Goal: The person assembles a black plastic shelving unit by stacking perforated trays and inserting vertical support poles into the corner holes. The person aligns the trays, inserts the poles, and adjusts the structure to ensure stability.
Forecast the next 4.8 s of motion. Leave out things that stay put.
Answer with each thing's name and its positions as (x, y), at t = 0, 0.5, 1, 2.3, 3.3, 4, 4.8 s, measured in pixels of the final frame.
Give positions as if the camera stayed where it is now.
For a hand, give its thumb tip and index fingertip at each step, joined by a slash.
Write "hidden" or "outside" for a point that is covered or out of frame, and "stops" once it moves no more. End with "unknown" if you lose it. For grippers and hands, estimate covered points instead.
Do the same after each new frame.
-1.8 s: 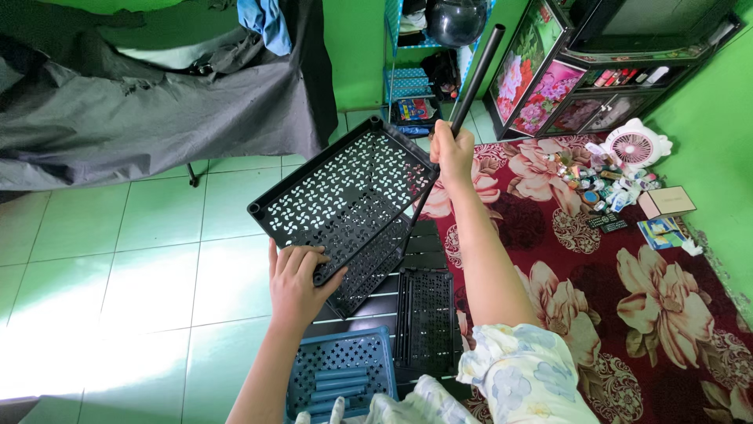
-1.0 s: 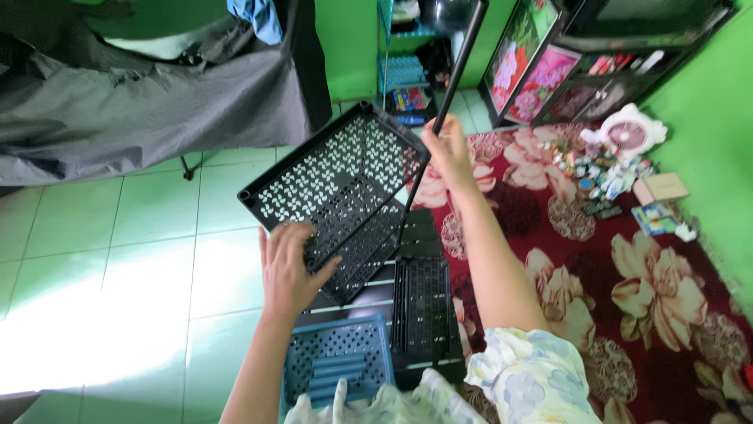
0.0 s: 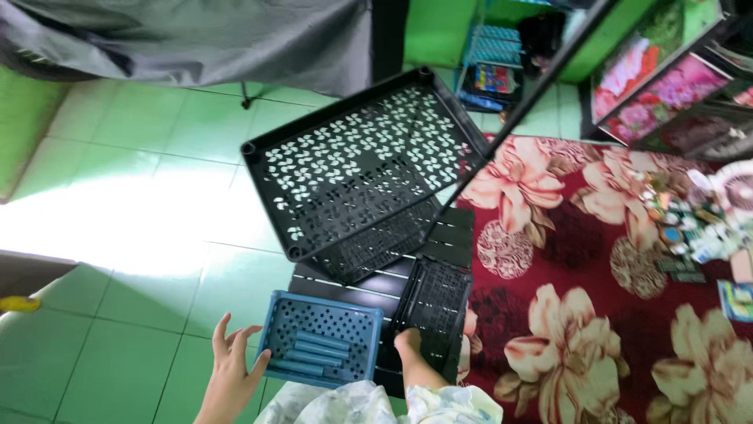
black plastic pole: hidden (407, 313) (561, 270) (284, 222) (272, 203) (275, 194) (288, 177)
left hand: (268, 349)/(259, 325) (273, 332)/(264, 305) (227, 260)/(206, 240) (236, 300)/(213, 292) (299, 266)/(288, 245) (309, 264)/(298, 239) (306, 241)/(299, 217)
right hand: (393, 321)/(399, 328) (394, 327)/(397, 337) (485, 291)/(491, 282) (288, 191)/(263, 183) (247, 230)/(257, 218) (256, 208)/(266, 206) (266, 209)/(265, 209)

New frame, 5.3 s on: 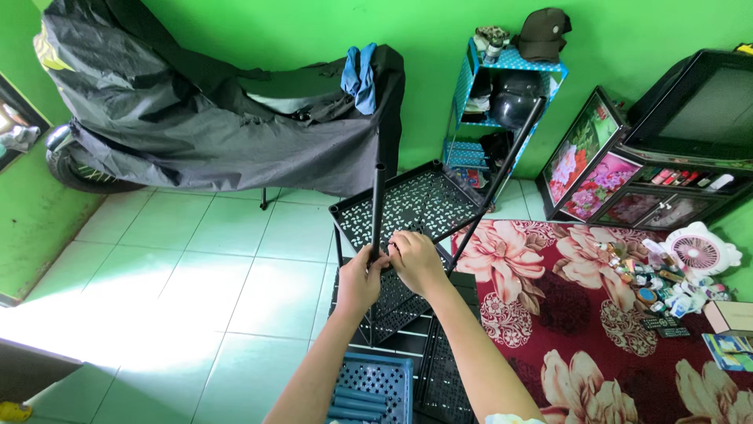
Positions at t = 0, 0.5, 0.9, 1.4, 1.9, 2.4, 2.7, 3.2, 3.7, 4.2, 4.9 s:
black plastic pole: (376, 218) (382, 220) (379, 226) (377, 221) (377, 218) (378, 223) (374, 224) (376, 224) (376, 221) (400, 221) (400, 221)
left hand: (384, 256)/(382, 253) (383, 256)/(382, 255) (388, 233)/(388, 248) (387, 238)/(385, 253) (389, 242)/(384, 254) (389, 237)/(388, 250) (386, 241)/(385, 256) (387, 242)/(386, 256) (388, 247)/(384, 249) (343, 320)/(321, 295) (322, 364)/(301, 340)
right hand: (391, 246)/(392, 243) (388, 248)/(390, 242) (389, 249)/(390, 240) (391, 250)/(393, 241) (390, 252)/(392, 245) (389, 252)/(391, 245) (390, 253)/(393, 246) (391, 254)/(393, 245) (390, 255)/(392, 247) (443, 354)/(443, 362) (414, 356)/(424, 358)

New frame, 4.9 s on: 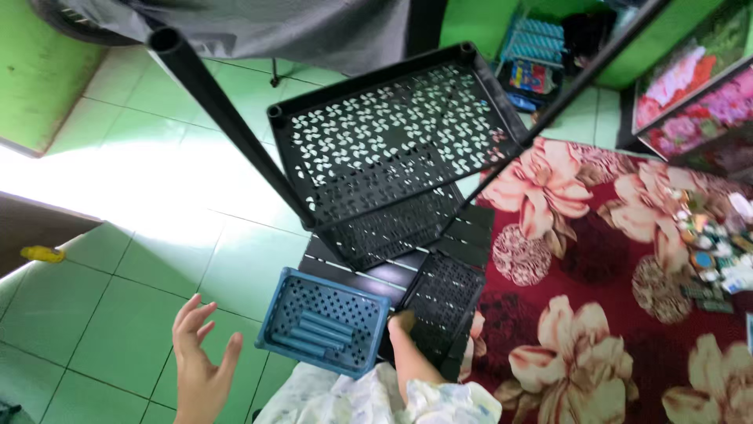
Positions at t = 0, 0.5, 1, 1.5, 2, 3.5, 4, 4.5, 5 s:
black plastic pole: hidden (430, 292) (313, 338) (177, 257) (130, 192) (270, 6) (270, 4) (278, 22) (274, 32)
black plastic pole: hidden (432, 293) (316, 342) (187, 268) (217, 202) (305, 148) (299, 145) stops
left hand: (238, 335)/(208, 306) (222, 318)/(195, 288) (116, 267)/(118, 245) (170, 291)/(180, 282) (125, 201)/(133, 178) (249, 46)/(283, 51) (247, 48)/(283, 52) (249, 63)/(281, 68) (245, 63)/(279, 71)
right hand: (390, 301)/(403, 305) (414, 301)/(422, 311) (304, 348)/(311, 348) (162, 314)/(177, 314) (189, 253)/(202, 225) (263, 188)/(277, 180) (259, 180)/(272, 173) (258, 172)/(270, 170) (261, 172)/(274, 168)

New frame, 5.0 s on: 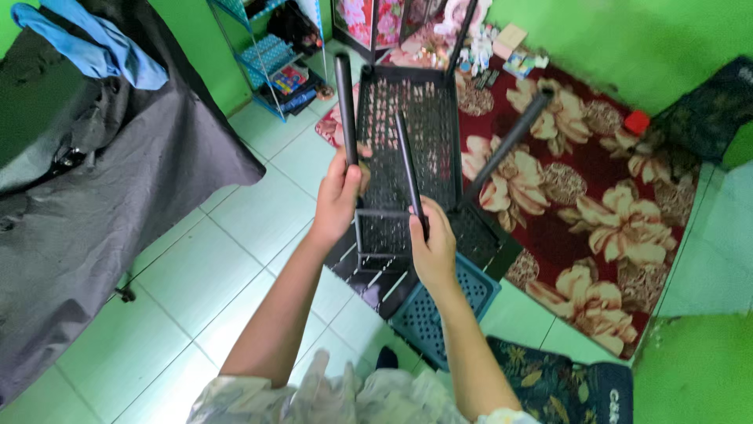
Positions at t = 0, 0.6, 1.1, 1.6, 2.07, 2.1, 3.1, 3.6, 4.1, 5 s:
black plastic pole: (349, 132) (157, 98) (224, 24) outside outside outside (353, 20) (402, 5) (383, 7) (360, 7)
black plastic pole: (412, 177) (486, 211) (420, 179) (392, 158) (349, 177) (352, 175) (378, 167) (405, 165) (386, 167) (373, 171)
left hand: (358, 165)/(367, 152) (210, 143)/(227, 132) (260, 82)/(275, 76) (335, 37)/(346, 40) (341, 59)/(348, 62) (339, 61)/(347, 63) (369, 72)/(376, 77) (412, 50)/(418, 66) (391, 56)/(391, 75) (363, 51)/(376, 66)
right hand: (415, 216)/(414, 207) (448, 242)/(477, 224) (401, 197)/(409, 185) (379, 179)/(385, 157) (357, 164)/(368, 160) (356, 165)/(367, 160) (375, 157)/(380, 160) (389, 166)/(393, 172) (371, 166)/(373, 176) (355, 172)/(358, 181)

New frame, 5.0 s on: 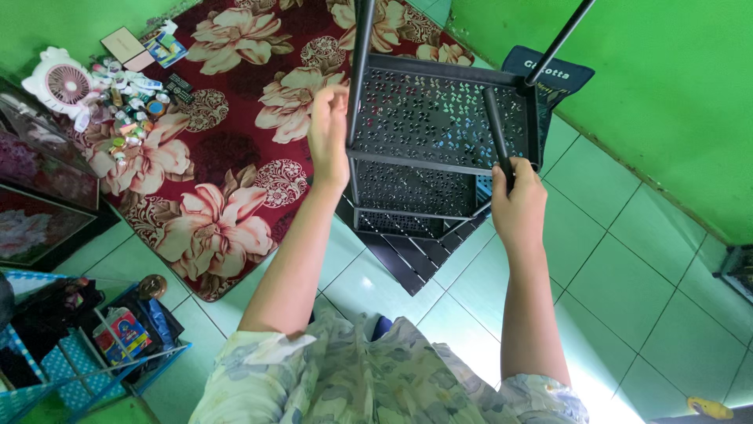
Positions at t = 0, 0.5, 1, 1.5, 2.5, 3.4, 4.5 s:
black plastic pole: (359, 68) (337, 70) (359, 53) outside stops
black plastic pole: (500, 144) (500, 148) (511, 142) outside outside outside outside
left hand: (339, 107)/(347, 96) (354, 108)/(356, 107) (369, 98)/(372, 100) (443, 107)/(418, 70) (521, 106)/(557, 94) (525, 100)/(561, 91) (512, 170)/(534, 170)
right hand: (496, 168)/(505, 168) (497, 174)/(504, 176) (507, 166)/(516, 167) outside (743, 56)/outside (735, 32)/(719, 55) (736, 61)/outside

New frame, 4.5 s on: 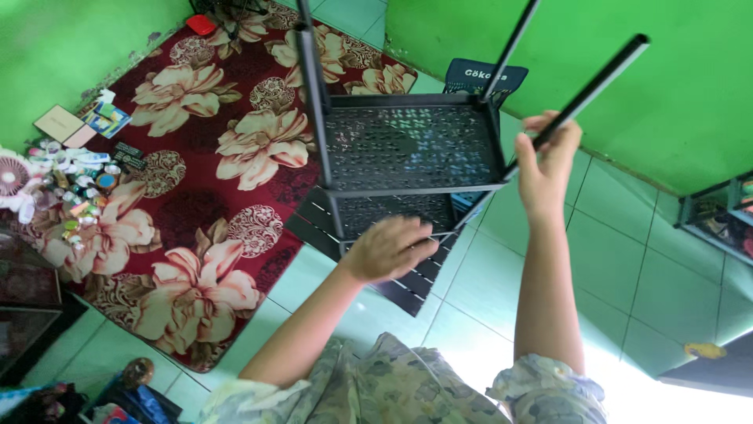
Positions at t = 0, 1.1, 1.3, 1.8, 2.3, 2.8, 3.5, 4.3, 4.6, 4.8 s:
black plastic pole: (313, 41) (313, 41) (313, 41) (313, 41) (313, 41) (313, 41) (313, 41) (296, 53) (298, 61) (301, 58)
black plastic pole: (573, 108) (548, 154) stops
left hand: (428, 249)/(439, 243) (287, 142)/(282, 118) (287, 128)/(288, 105) (272, 83)/(289, 67) (288, 31)/(329, 41) (380, 26)/(406, 34) (384, 100)/(411, 96) (384, 128)/(398, 141) (403, 137)/(396, 145) (405, 139)/(399, 148)
right hand: (521, 136)/(548, 116) (488, 209)/(487, 208) (444, 207)/(450, 216) (323, 222)/(341, 218) (261, 188)/(281, 193) (246, 136)/(249, 141) (332, 95)/(322, 108) (323, 110)/(322, 110) (326, 117)/(324, 114) (326, 115)/(329, 113)

